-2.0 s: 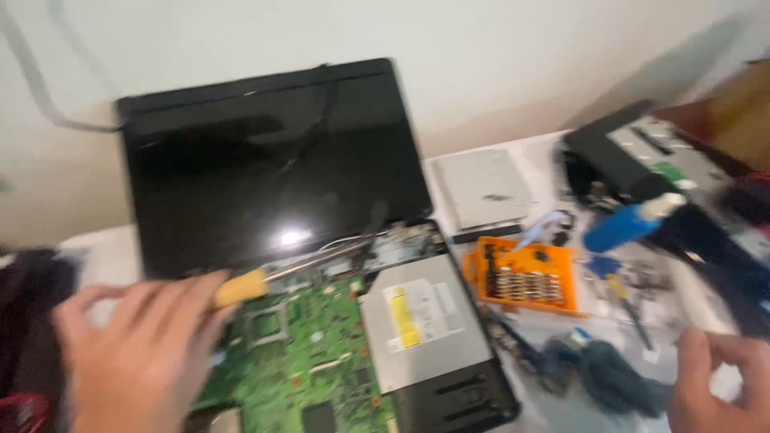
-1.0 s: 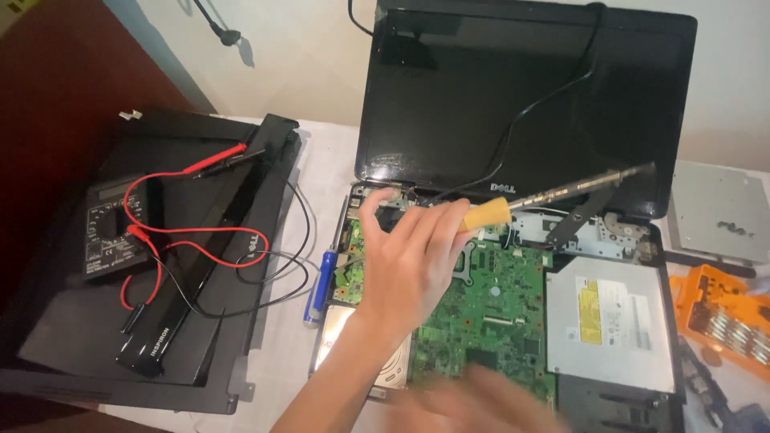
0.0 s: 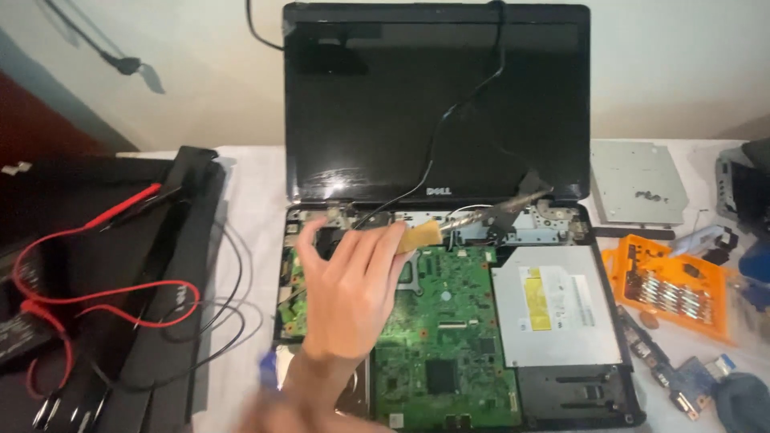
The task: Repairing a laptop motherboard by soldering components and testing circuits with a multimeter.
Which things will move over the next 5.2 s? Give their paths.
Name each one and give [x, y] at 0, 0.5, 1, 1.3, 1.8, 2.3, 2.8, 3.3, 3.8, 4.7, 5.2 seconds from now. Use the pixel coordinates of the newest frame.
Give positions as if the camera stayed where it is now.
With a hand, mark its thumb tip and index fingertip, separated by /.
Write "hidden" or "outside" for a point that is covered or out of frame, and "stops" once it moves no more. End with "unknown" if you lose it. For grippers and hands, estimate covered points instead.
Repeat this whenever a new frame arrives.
yellow-handled soldering iron: [443, 227] [475, 264] [443, 266] [433, 267] [426, 269] [431, 270] [428, 270] [426, 270] [429, 269] [418, 251] [415, 251]
blue-handled screwdriver: hidden hidden [611, 392] [586, 352] [590, 321] [579, 324] [590, 326] [588, 321] [595, 319] [592, 361] [587, 342]
left hand: [403, 243]/[402, 228] [437, 274]/[439, 254] [430, 280]/[420, 249] [418, 279]/[406, 253] [410, 278]/[395, 260] [413, 277]/[398, 262] [412, 278]/[394, 262] [407, 277]/[393, 262] [412, 276]/[397, 262] [401, 258]/[389, 248] [399, 262]/[386, 247]

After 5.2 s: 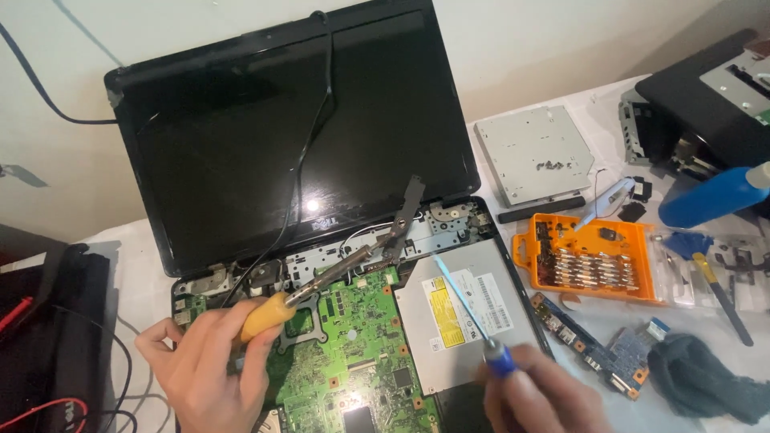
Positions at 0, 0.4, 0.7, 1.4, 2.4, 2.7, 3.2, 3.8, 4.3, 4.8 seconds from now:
blue-handled screwdriver: [493, 349] [443, 296] [458, 277] [448, 290] [449, 286] [456, 279] [458, 283] [459, 301] [432, 347] hidden
right hand: [502, 364]/[473, 383] [461, 327]/[461, 300] [474, 310]/[475, 285] [466, 325]/[470, 301] [468, 318]/[470, 294] [472, 311]/[476, 289] [473, 315]/[475, 295] [486, 327]/[466, 318] [467, 368]/[432, 368] unknown

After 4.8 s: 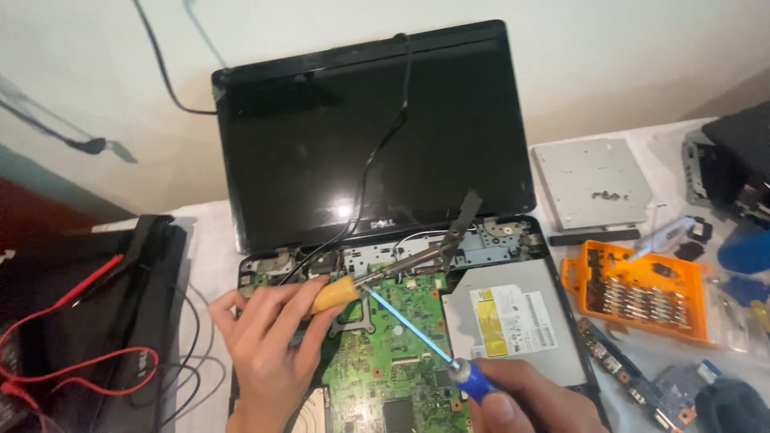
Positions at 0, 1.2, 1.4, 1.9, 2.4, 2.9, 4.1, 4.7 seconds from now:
yellow-handled soldering iron: [359, 284] [348, 289] [347, 290] [348, 290] [350, 291] [340, 291] [347, 294] [349, 290]
blue-handled screwdriver: hidden [519, 316] [519, 317] [521, 315] [529, 306] [530, 330] [526, 309] [529, 311]
left hand: [338, 301]/[325, 283] [324, 306]/[319, 296] [323, 305]/[318, 296] [326, 305]/[318, 296] [326, 308]/[322, 298] [316, 311]/[319, 289] [319, 311]/[322, 298] [328, 304]/[321, 289]

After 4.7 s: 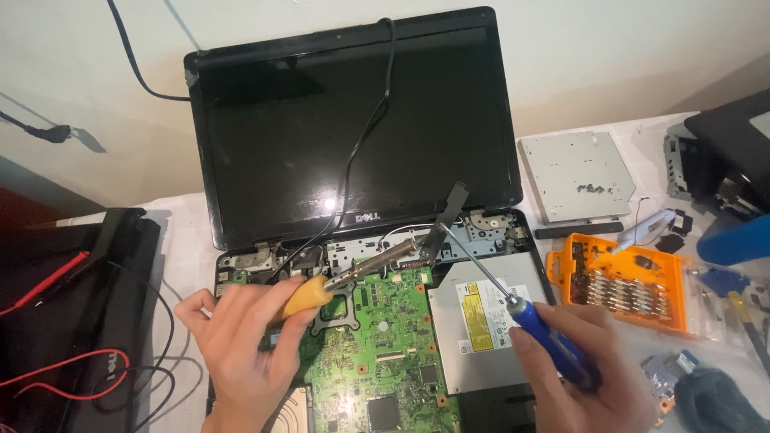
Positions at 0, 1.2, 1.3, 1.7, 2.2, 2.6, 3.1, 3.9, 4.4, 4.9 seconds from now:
yellow-handled soldering iron: [331, 285] [318, 276] [318, 276] [318, 275] [322, 276] stops
blue-handled screwdriver: [515, 304] [561, 355] [568, 364] [586, 384] [506, 298] [499, 289] [508, 290] [506, 295] [498, 293] [513, 293]
left hand: [309, 300]/[302, 285] [298, 289]/[280, 282] [298, 290]/[281, 282] [294, 290]/[281, 284] [295, 289]/[283, 283] [296, 289]/[284, 283] [294, 291]/[281, 281] [291, 288]/[279, 282] [291, 288]/[280, 285] [292, 288]/[278, 288]
right hand: [510, 334]/[538, 305] [569, 377]/[562, 361] [569, 382]/[552, 395] [564, 399]/[556, 411] [508, 332]/[527, 309] [502, 317]/[520, 301] [511, 318]/[527, 300] [508, 322]/[523, 304] [502, 317]/[516, 301] [516, 320]/[530, 302]

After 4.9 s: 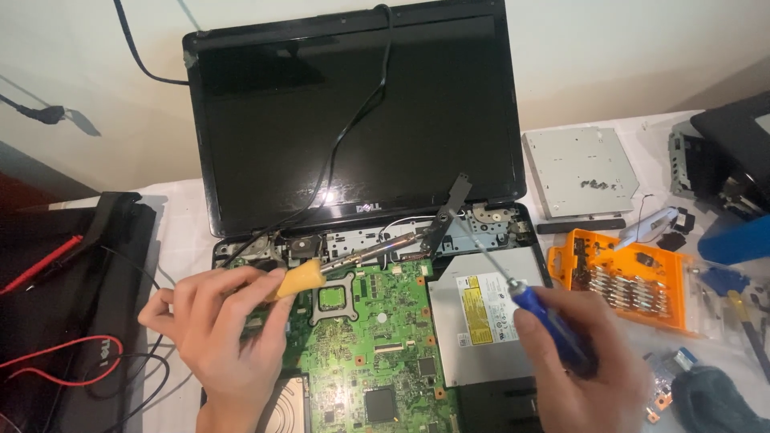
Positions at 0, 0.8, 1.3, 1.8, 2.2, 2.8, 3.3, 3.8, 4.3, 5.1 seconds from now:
blue-handled screwdriver: [516, 289] [533, 295] [574, 332] [578, 357] [569, 367] [555, 371] [547, 373] [544, 376] [546, 381] [560, 379]
right hand: [519, 316]/[534, 297] [542, 317]/[539, 301] [602, 336]/[553, 366] [582, 345]/[598, 349] [521, 365]/[590, 346] [566, 335]/[588, 313] [565, 348]/[534, 353] [570, 365]/[507, 386] [563, 373]/[512, 388] [577, 398]/[540, 375]

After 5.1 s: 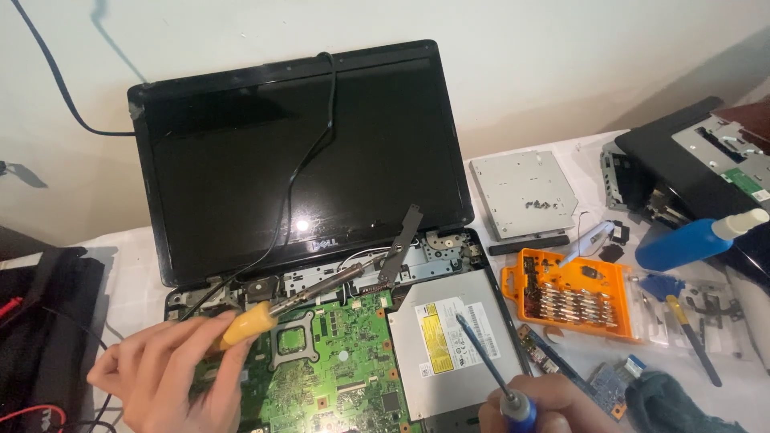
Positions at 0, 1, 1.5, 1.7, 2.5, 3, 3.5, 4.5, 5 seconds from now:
yellow-handled soldering iron: [274, 312] [275, 313] [276, 313] [276, 313] [276, 313] [272, 311] [266, 305] [317, 342] [308, 324]
blue-handled screwdriver: [514, 402] [510, 375] [507, 375] [506, 375] [503, 374] [601, 365] [532, 328] [546, 343] hidden
left hand: [252, 327]/[225, 319] [252, 324]/[228, 319] [253, 327]/[225, 320] [253, 327]/[226, 320] [253, 326]/[227, 321] [255, 334]/[222, 318] [254, 334]/[224, 314] [304, 357]/[273, 345] [206, 422]/outside
right hand: [529, 419]/[496, 399] [521, 402]/[497, 384] [514, 405]/[498, 379] [510, 405]/[496, 378] [491, 405]/[495, 377] [563, 378]/[583, 365] [526, 339]/[546, 336] [234, 366]/[283, 362] [347, 329]/[359, 293]

